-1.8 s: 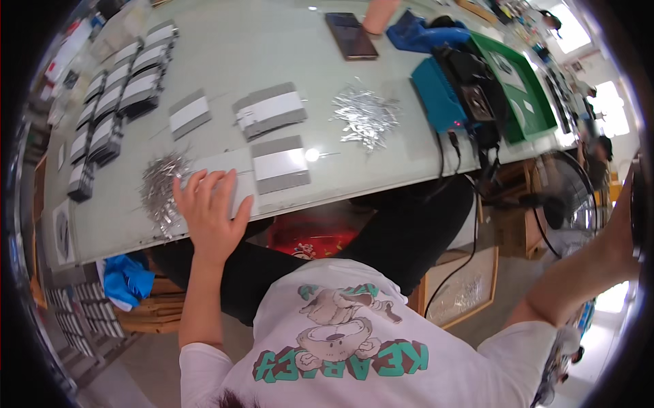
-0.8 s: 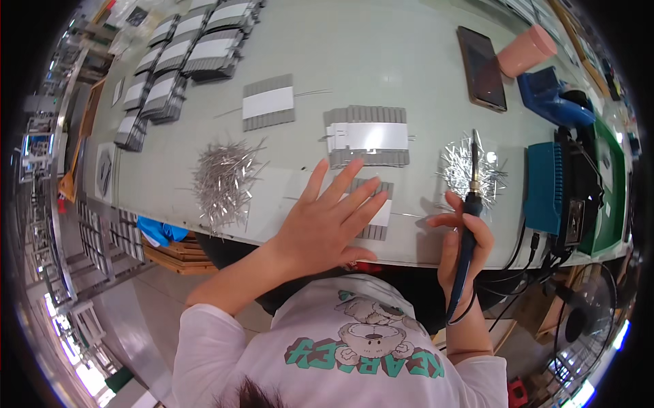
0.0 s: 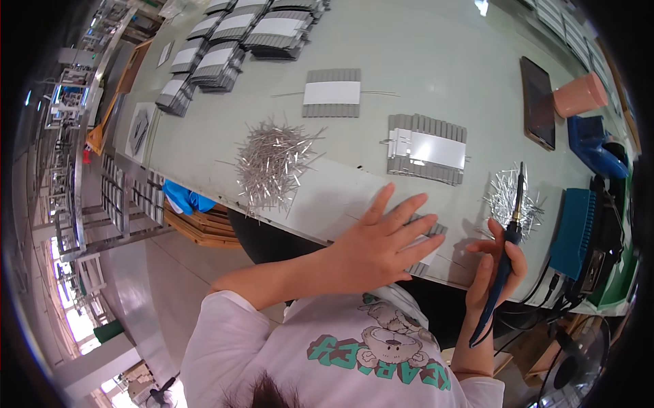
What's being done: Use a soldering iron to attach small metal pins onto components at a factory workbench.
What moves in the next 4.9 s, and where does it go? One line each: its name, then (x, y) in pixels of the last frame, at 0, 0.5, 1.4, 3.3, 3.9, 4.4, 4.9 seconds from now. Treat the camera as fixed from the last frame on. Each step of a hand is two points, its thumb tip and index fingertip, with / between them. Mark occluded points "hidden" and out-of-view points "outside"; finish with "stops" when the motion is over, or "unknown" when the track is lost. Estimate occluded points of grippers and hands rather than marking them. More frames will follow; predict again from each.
dark blue soldering iron: (510, 245) (513, 246) (512, 255) (473, 256) (488, 263) (479, 300) (471, 298)
gray ribbed component with white band: (421, 245) (421, 249) (338, 91) stops
gray ribbed component with white band: (436, 149) (436, 149) (436, 149) (387, 234) (404, 231) stops
left hand: (402, 280)/(438, 239) (399, 283)/(436, 245) (350, 175)/(375, 128) (372, 258)/(400, 213) (390, 259)/(426, 221) (388, 257)/(424, 221) (387, 259)/(423, 225)
right hand: (488, 259)/(505, 241) (489, 258)/(508, 240) (489, 257)/(511, 249) (446, 265)/(454, 253) (451, 278)/(472, 263) (481, 344)/(487, 298) (469, 325)/(472, 295)

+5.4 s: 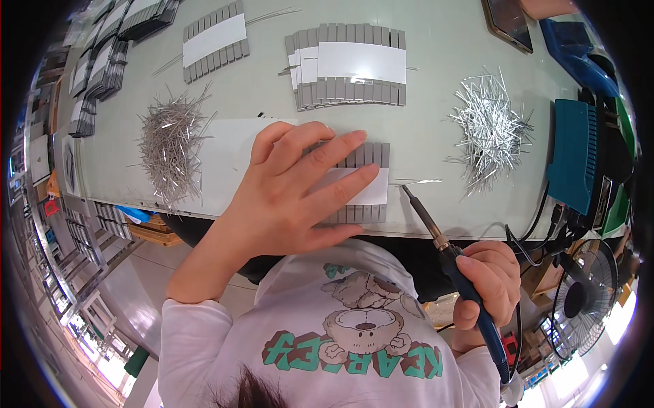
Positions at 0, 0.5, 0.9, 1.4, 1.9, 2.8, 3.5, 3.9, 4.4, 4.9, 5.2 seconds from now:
dark blue soldering iron: (456, 265) (448, 269) (456, 264) (456, 261) (468, 255) (463, 259) (467, 251) (450, 257) (439, 264) stops
gray ribbed component with white band: (349, 184) (350, 182) (350, 181) (349, 180) (348, 178) (348, 174) stops
thin silver metal pin: (420, 181) (417, 181) (421, 182) (421, 181) (414, 162) (414, 163) (417, 162) (420, 162) (421, 166) (416, 169) (416, 169)
thin silver metal pin: hidden (419, 184) (422, 185) (421, 185) (420, 180) (416, 177) (416, 177) (415, 176) (414, 170) (411, 181) (411, 181)
right hand: (461, 309)/(462, 255) (448, 303)/(451, 259) (459, 302)/(461, 256) (459, 301)/(462, 253) (478, 285)/(471, 242) (474, 282)/(467, 243) (484, 284)/(476, 236) (447, 298)/(453, 250) (433, 285)/(448, 243) (436, 284)/(451, 242) (438, 290)/(455, 243)

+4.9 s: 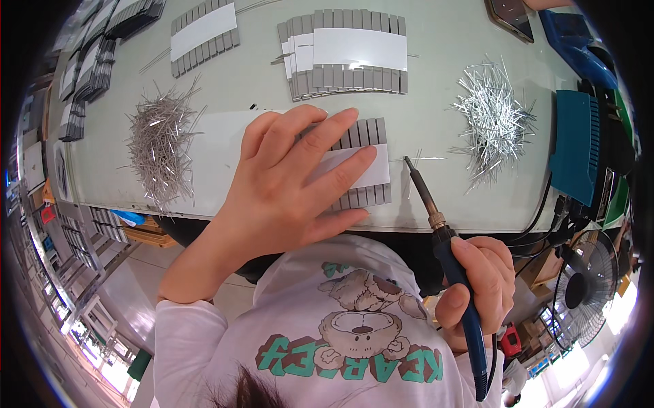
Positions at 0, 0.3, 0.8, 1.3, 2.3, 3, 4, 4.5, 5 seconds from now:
dark blue soldering iron: (450, 257) (451, 256) (446, 257) (469, 253) (494, 203) (380, 262) (388, 262) (444, 244) (521, 184)
gray ribbed component with white band: (349, 165) (349, 166) (349, 165) (349, 164) (335, 168) stops
right hand: (445, 282)/(459, 237) (448, 287)/(463, 237) (445, 285)/(453, 239) (474, 306)/(481, 239) (506, 253)/(506, 182) (389, 309)/(393, 247) (394, 298)/(398, 240) (463, 284)/(458, 215) (516, 201)/(528, 161)

